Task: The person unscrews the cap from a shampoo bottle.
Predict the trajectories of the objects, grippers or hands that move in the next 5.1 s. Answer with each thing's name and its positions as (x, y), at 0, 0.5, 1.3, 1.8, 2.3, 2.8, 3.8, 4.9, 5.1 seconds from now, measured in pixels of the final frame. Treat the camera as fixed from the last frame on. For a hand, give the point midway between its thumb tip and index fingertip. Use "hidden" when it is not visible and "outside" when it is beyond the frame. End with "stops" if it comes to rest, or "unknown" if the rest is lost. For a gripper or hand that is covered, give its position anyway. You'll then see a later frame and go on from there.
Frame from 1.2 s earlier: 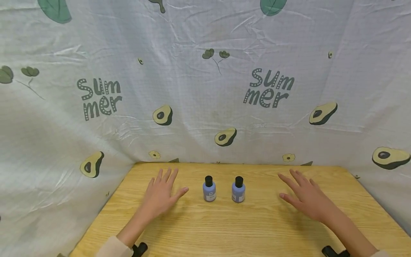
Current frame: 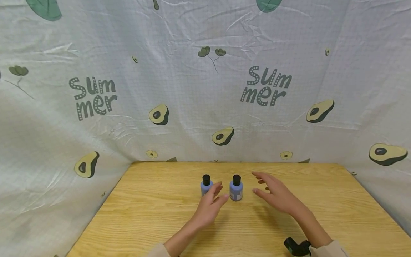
small blue shampoo bottle: (236, 191) (236, 191) (232, 203) (225, 211) (226, 213) (229, 217) (231, 214) stops
black bottle cap: (236, 179) (236, 180) (234, 189) (231, 196) (234, 203) (240, 210) (241, 205) stops
left hand: (222, 187) (233, 185) (233, 196) (227, 206) (229, 212) (234, 217) (236, 213) stops
right hand: (249, 180) (250, 179) (247, 187) (242, 195) (239, 202) (241, 207) (240, 208) (237, 203) (237, 204)

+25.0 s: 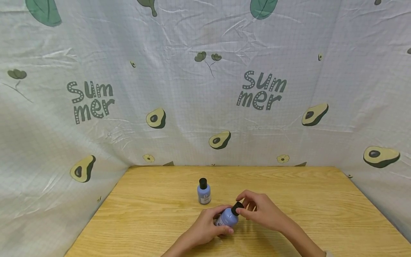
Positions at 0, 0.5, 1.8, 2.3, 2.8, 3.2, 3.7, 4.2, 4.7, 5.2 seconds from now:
black bottle cap: (238, 208) (237, 208) (237, 209) (237, 209) (238, 208) (238, 208) (240, 205) (248, 200) (253, 196) (256, 195)
left hand: (232, 218) (231, 217) (231, 218) (231, 218) (231, 218) (231, 217) (231, 217) (231, 217) (231, 217) (231, 207)
right hand: (233, 207) (233, 207) (233, 208) (233, 207) (233, 204) (233, 207) (236, 205) (242, 199) (248, 195) (251, 193)

